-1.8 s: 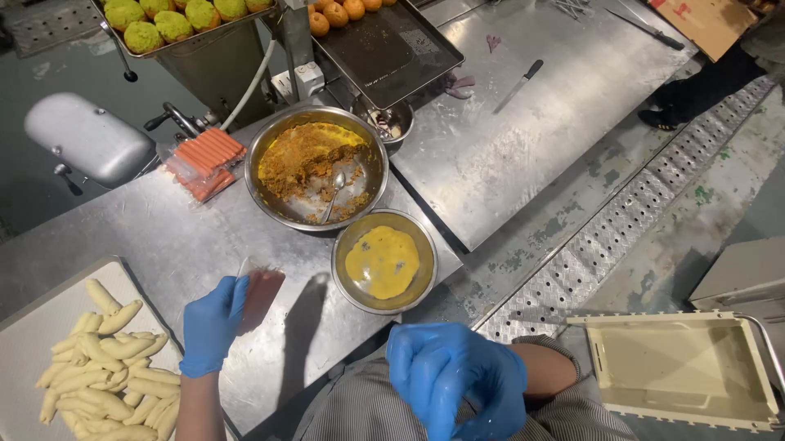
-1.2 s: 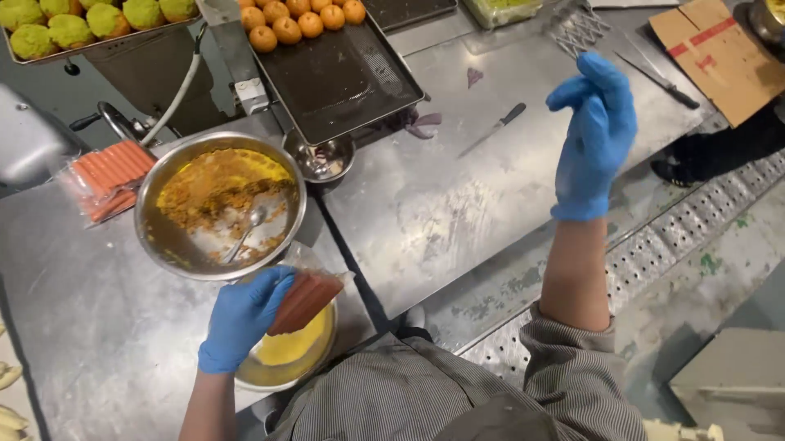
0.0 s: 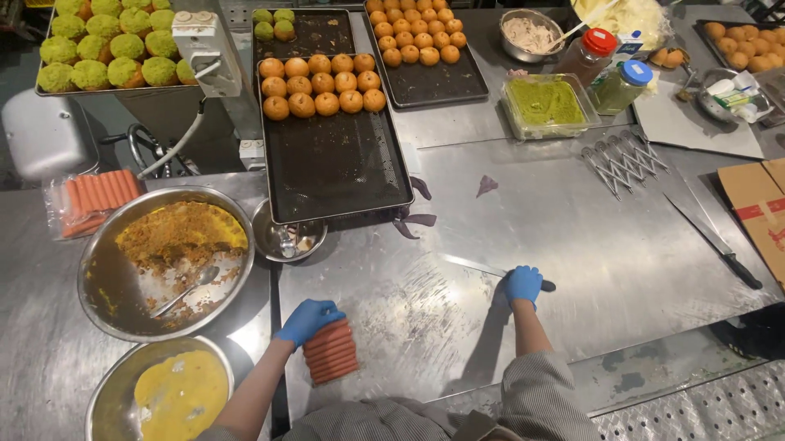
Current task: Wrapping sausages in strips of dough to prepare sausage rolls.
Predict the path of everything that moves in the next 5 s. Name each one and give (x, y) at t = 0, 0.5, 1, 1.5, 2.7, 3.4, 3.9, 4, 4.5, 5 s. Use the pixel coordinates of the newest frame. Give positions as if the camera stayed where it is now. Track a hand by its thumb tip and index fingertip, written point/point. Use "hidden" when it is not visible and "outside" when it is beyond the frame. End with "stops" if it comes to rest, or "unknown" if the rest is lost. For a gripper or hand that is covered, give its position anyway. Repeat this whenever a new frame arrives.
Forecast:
clear plastic sausage packet: (330, 350) (336, 341) (325, 293) (317, 296) (330, 328) (332, 316) (344, 340) (346, 338) (339, 330) (357, 325)
long serrated knife with black handle: (497, 272) (499, 322) (412, 319) (387, 304) (345, 315) (354, 295) (373, 302) (372, 296) (359, 290) (347, 267)
left hand: (341, 315)/(336, 315) (317, 301)/(303, 307) (322, 251)/(309, 267) (325, 228)/(311, 251) (325, 277)/(322, 291) (327, 271)/(326, 285) (337, 273)/(337, 284) (337, 274)/(337, 283) (344, 274)/(345, 280) (349, 286)/(352, 301)
right hand: (515, 272)/(517, 273) (501, 349)/(508, 349) (441, 355)/(448, 343) (429, 335)/(438, 322) (365, 345)/(375, 351) (388, 327)/(396, 329) (405, 321)/(414, 324) (405, 318)/(414, 320) (385, 331)/(394, 336) (385, 317)/(394, 309)

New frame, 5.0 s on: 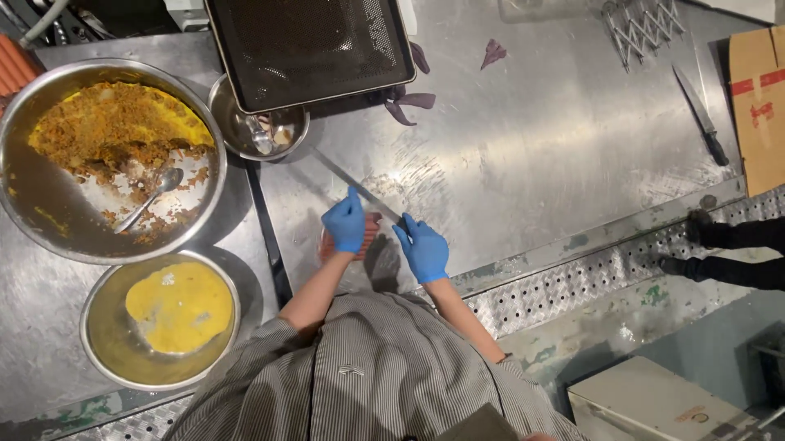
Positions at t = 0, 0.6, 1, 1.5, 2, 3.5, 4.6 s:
clear plastic sausage packet: (363, 233) (319, 221) (346, 243) (319, 259) (57, 383) outside outside
long serrated knife with black handle: (364, 192) (514, 202) (293, 140) stops
left hand: (352, 190)/(354, 206) (289, 198)/(294, 221) (330, 248)/(322, 233) (315, 250)/(301, 250) outside outside outside
right hand: (396, 228)/(404, 216) (520, 232)/(528, 227) (368, 275)/(357, 224) (342, 258)/(334, 252) (75, 374)/(82, 362) (84, 255)/(104, 238) (109, 229)/(116, 219)

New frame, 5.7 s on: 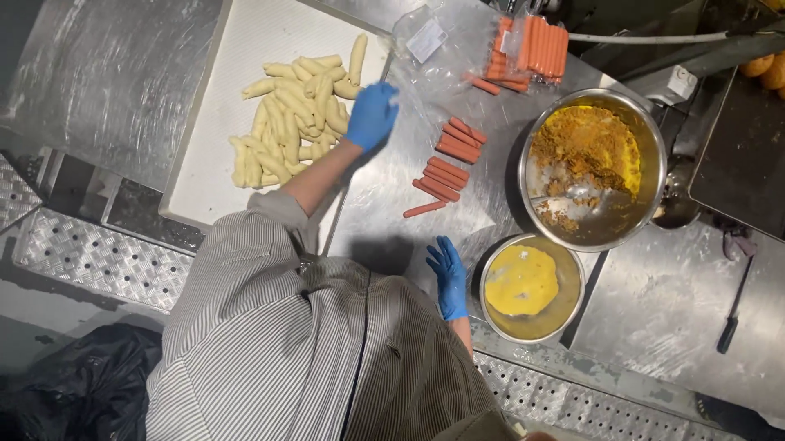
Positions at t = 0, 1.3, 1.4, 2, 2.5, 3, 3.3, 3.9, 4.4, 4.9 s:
pale dough strip: hidden (412, 201) (409, 203) (409, 223) (405, 241) (441, 246) (452, 260) (482, 276) (529, 281) (537, 277)
pink sausage: (424, 209) (424, 209) (424, 209) (424, 209) (424, 209) (424, 209) (424, 209) (482, 203) (576, 295) (568, 293)
left hand: (396, 106)/(397, 90) (432, 196)/(439, 180) (432, 200)/(438, 187) (377, 142)/(372, 182) (386, 151)/(379, 187) (366, 116)/(367, 119) (362, 123)/(362, 125) (473, 205)/(475, 194) (527, 285)/(562, 259) (525, 277)/(555, 264)
right hand: (444, 255)/(444, 236) (406, 210)/(408, 199) (403, 216)/(401, 201) (409, 231)/(413, 232) (401, 264)/(408, 259) (435, 257)/(428, 252) (452, 264)/(442, 267) (475, 273)/(486, 265) (539, 288)/(542, 280) (537, 294)/(548, 289)

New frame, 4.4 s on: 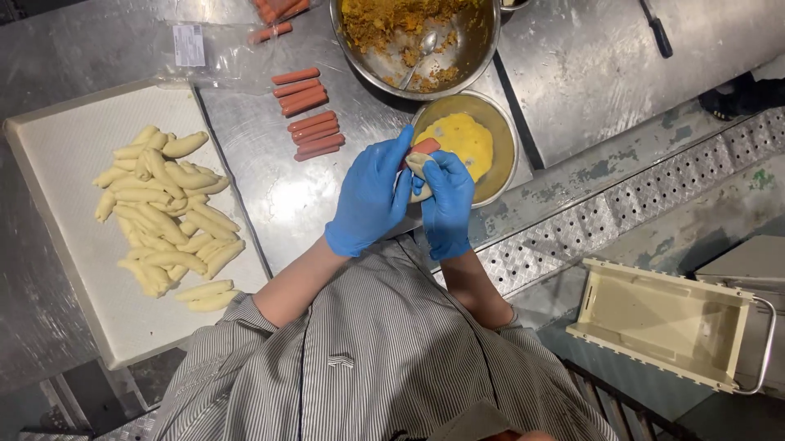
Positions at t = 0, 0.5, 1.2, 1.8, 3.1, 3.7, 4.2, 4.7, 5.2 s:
pale dough strip: (418, 168) (407, 161) (398, 186) (409, 229) (384, 212) (366, 156) (399, 258) (385, 208) (352, 200)
pink sausage: (420, 149) (413, 151) (392, 188) (406, 237) (388, 213) (372, 142) (395, 263) (399, 217) (368, 200)
left hand: (409, 174)/(406, 130) (398, 170)/(398, 140) (394, 197)/(392, 180) (386, 243)/(407, 243) (356, 229)/(367, 232) (349, 174)/(360, 156) (373, 269)/(361, 262) (377, 198)/(359, 100) (348, 204)/(366, 175)
right hand: (430, 165)/(427, 157) (424, 172)/(428, 161) (408, 200)/(402, 158) (424, 197)/(411, 196) (372, 237)/(388, 245) (377, 200)/(371, 198) (399, 219)/(396, 230) (395, 194)/(377, 186) (392, 203)/(390, 178)

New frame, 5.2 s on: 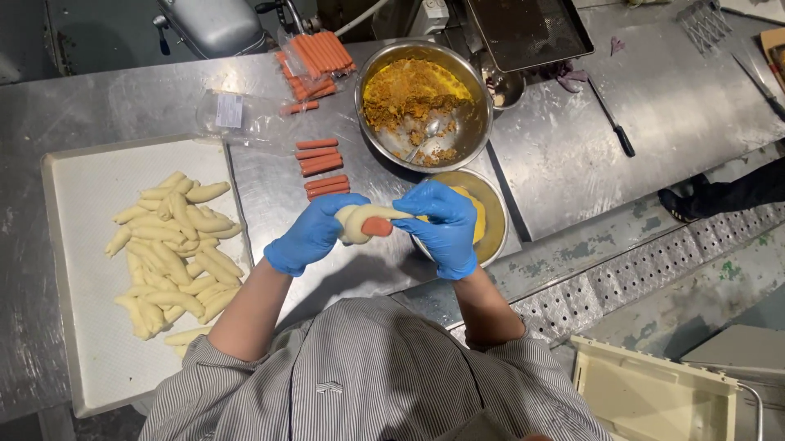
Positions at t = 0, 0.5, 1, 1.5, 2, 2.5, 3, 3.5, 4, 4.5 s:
pale dough strip: (357, 223) (353, 197) (352, 209) (371, 200) (377, 199) (389, 190) (399, 201) (429, 172) (448, 213) (459, 190)
pink sausage: (370, 225) (366, 190) (363, 198) (380, 191) (386, 185) (396, 179) (409, 185) (436, 161) (452, 213) (459, 189)
left hand: (353, 227)/(370, 206) (351, 209)/(367, 211) (374, 222)/(374, 222) (394, 208)/(392, 152) (389, 204)/(388, 174) (404, 195)/(392, 173) (399, 191)/(418, 174) (419, 146)/(436, 168) (337, 156)/(350, 138) (265, 214)/(267, 205)
right hand: (393, 227)/(394, 203) (393, 212)/(395, 195) (391, 214)/(387, 195) (391, 214)/(392, 194) (393, 201)/(397, 190) (389, 200)/(404, 189) (409, 193)/(392, 167) (475, 153)/(438, 128) (480, 212)/(459, 204) (393, 268)/(377, 267)

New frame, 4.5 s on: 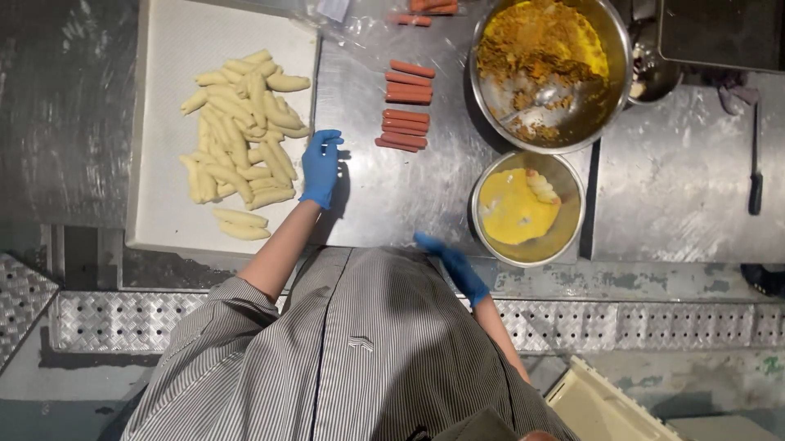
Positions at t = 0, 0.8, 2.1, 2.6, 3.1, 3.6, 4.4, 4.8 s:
pale dough strip: hidden hidden (382, 174) (416, 190) (468, 249) (500, 232) (523, 247) (524, 262)
pink sausage: (411, 20) (411, 20) (411, 20) (411, 20) (415, 43) (421, 34) (575, 270) (564, 285)
left hand: (333, 143)/(338, 134) (300, 162)/(307, 140) (327, 99)/(324, 143) (429, 145)/(436, 173) (413, 48)/(413, 46) (423, 36)/(422, 11) (523, 249)/(562, 221) (496, 240)/(544, 251)
right hand: (438, 250)/(421, 240) (447, 273)/(452, 254) (379, 194)/(391, 169) (392, 212)/(391, 197) (460, 250)/(462, 240) (487, 235)/(499, 214) (506, 242)/(526, 243) (526, 268)/(528, 277)

